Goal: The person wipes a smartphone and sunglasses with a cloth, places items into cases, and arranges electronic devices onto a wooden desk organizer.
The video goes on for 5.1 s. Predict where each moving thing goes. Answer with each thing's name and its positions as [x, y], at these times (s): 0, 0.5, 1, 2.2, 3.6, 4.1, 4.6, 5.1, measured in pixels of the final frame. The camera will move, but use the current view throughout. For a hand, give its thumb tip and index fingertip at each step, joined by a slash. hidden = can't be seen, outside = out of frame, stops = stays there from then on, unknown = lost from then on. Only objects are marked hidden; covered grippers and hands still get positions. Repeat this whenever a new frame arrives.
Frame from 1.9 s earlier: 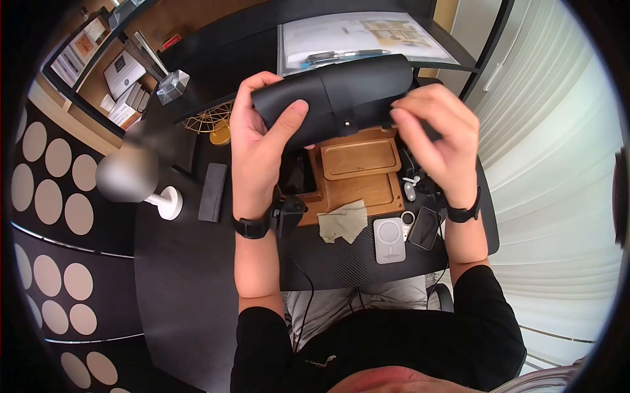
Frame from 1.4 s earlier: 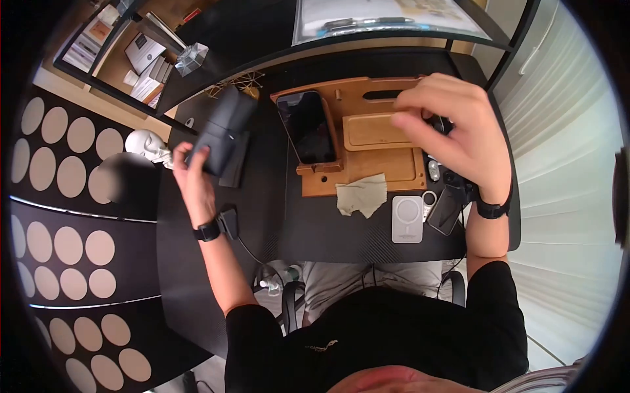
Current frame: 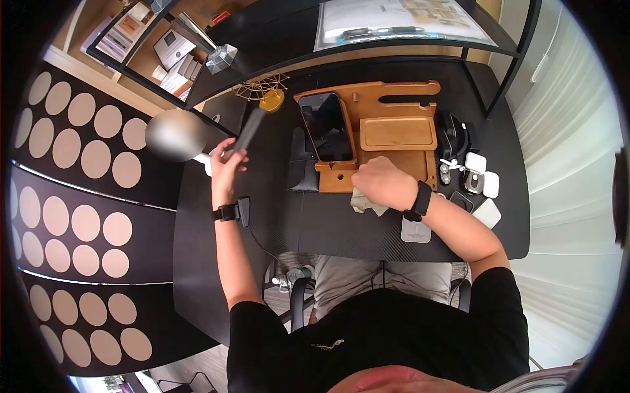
gray folding glasses case: [247, 136] [322, 99] [356, 59] [357, 63] [348, 64] [329, 69] [379, 57] [416, 101]
pale green cleaning cloth: [366, 201] [389, 101] [384, 86] hidden [347, 65] hidden hidden hidden
left hand: [242, 151]/[235, 140] [296, 141]/[290, 94] [332, 37]/[317, 15] [291, 46]/[330, 24] [294, 44]/[334, 27] [287, 47]/[322, 28] [338, 74]/[329, 27] [394, 157]/[416, 80]
right hand: [366, 189]/[369, 186] [408, 74]/[397, 66] [389, 75]/[377, 58] [432, 48]/[401, 53] [396, 82]/[399, 60] [353, 134]/[360, 66] [458, 71]/[452, 34] [460, 95]/[449, 51]

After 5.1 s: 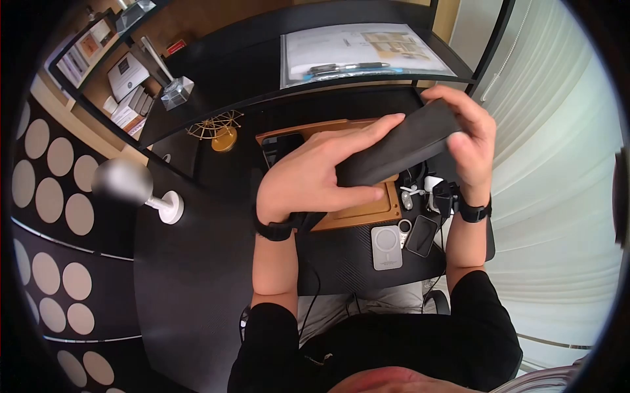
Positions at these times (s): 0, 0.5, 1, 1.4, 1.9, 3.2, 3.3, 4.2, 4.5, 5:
gray folding glasses case: [399, 144] [214, 164] [239, 201] [241, 207] stops
silver magnetic power bank: [387, 248] [387, 248] [387, 248] [387, 248] [383, 248] [341, 198] stops
small tin with black foam insert: [421, 236] [421, 236] [421, 236] [421, 236] [421, 236] [415, 237] [418, 238] [394, 244] [373, 232] [368, 225]
left hand: [377, 199]/[395, 123] [223, 189]/[203, 158] [246, 226]/[234, 198] [245, 228]/[241, 198] [347, 256]/[354, 236] [326, 252]/[326, 226] [338, 255]/[339, 233] [372, 243]/[377, 221] [361, 210]/[388, 217] [356, 205]/[383, 216]
right hand: [443, 139]/[428, 94] [455, 132]/[454, 98] [460, 152]/[459, 118] [413, 225]/[411, 196] [386, 270]/[380, 236] [410, 251]/[412, 218] [415, 257]/[417, 219] [394, 268]/[392, 227] [383, 257]/[384, 215] [397, 241]/[405, 226]

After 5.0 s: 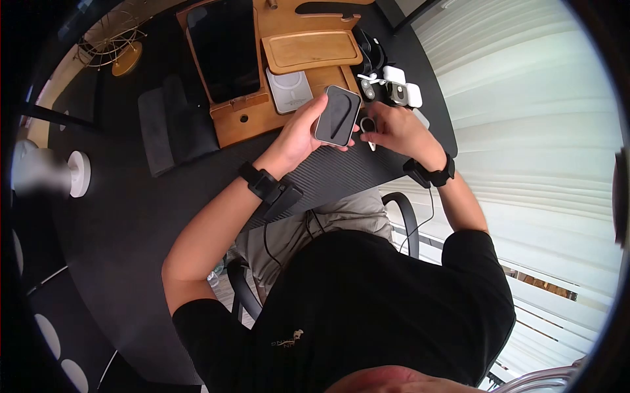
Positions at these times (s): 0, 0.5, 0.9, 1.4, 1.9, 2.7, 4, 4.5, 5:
small tin with black foam insert: [337, 116] [334, 119] [330, 123] [333, 123] [335, 132] [337, 129] [325, 118] hidden hidden
silver ring-shaped tool: [369, 130] [375, 134] [350, 111] [339, 117] [340, 128] [340, 122] hidden hidden hidden
silver tin lid: [421, 119] [421, 119] [421, 119] [421, 119] [421, 119] [412, 127] [336, 118] [329, 86] [319, 86]
left hand: [318, 92]/[351, 105] [316, 90]/[349, 101] [317, 90]/[349, 100] [324, 97]/[347, 103] [341, 110]/[353, 115] [344, 117]/[352, 111] [337, 106]/[344, 90] [333, 130]/[314, 128] [305, 130]/[297, 109]
right hand: [365, 138]/[372, 119] [371, 143]/[365, 124] [342, 123]/[345, 99] [346, 121]/[354, 84] [353, 111]/[353, 115] [407, 145]/[417, 106] [337, 144]/[332, 94] [346, 123]/[331, 88] [331, 100]/[318, 76]

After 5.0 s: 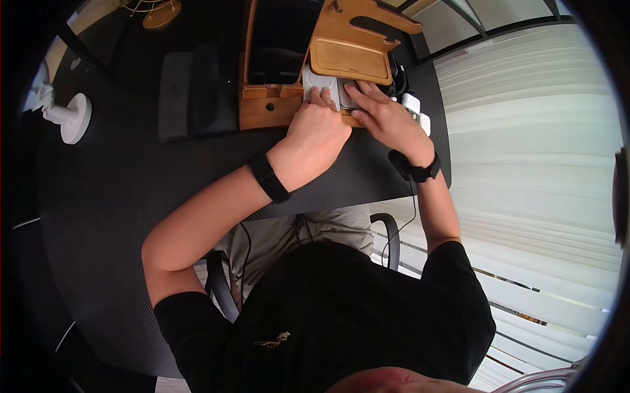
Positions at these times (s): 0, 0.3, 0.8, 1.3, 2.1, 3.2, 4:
white earbud charging case: [411, 102] [411, 102] [411, 102] [412, 101] [407, 126] [371, 148] [372, 147]
white wireless earbud: [396, 102] [396, 102] [396, 102] [396, 102] [396, 102] [395, 102] [395, 141]
left hand: [326, 133]/[323, 112] [330, 133]/[322, 114] [334, 137]/[323, 111] [334, 136]/[323, 108] [383, 152]/[382, 126] [368, 154]/[370, 154] [368, 152]/[371, 153]
right hand: [358, 111]/[351, 86] [418, 108]/[417, 97] [423, 114]/[429, 100] [418, 106]/[421, 95] [407, 130]/[407, 116] [403, 113]/[403, 102] [402, 150]/[401, 137]

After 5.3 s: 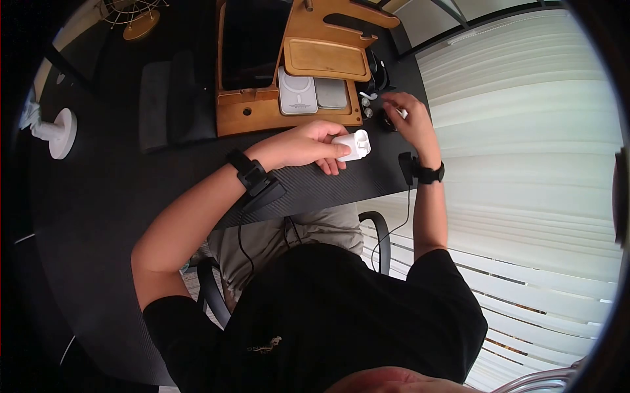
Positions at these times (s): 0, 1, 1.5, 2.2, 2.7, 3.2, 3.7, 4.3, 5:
white earbud charging case: [350, 146] [350, 147] [350, 146] [350, 147] [350, 148] [350, 147] [350, 146] [353, 74] [305, 54]
white wireless earbud: [368, 95] [373, 109] [376, 132] [365, 147] [361, 151] [362, 150] hidden hidden hidden
right hand: [387, 106]/[385, 97] [380, 116]/[381, 109] [383, 137]/[380, 131] [372, 147]/[365, 140] [374, 139]/[372, 127] [365, 146]/[365, 130] [360, 163]/[363, 133] [348, 94]/[357, 58] [383, 84]/[386, 66]

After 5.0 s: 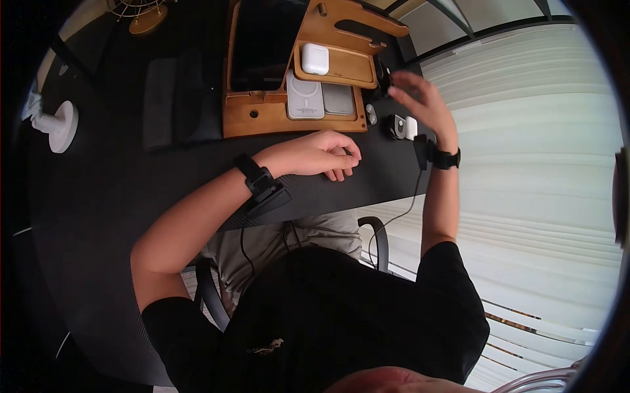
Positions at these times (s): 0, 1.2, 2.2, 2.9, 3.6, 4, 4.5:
black and silver metal gadget case: [396, 127] [357, 152] [357, 150] [356, 150] [357, 158] [354, 152] [353, 149]
small oval silver metal piece: [371, 114] [371, 114] [376, 139] [362, 142] hidden hidden hidden
left hand: [357, 162]/[357, 163] [351, 166]/[353, 162] [351, 165]/[352, 160] [353, 165]/[351, 162] [359, 150]/[352, 160] [353, 140]/[353, 150] [352, 140]/[353, 148]
right hand: [391, 93]/[394, 74] [379, 126]/[382, 109] [385, 153]/[372, 125] [372, 157]/[364, 130] [357, 159]/[362, 138] [353, 157]/[358, 134] [350, 155]/[357, 133]

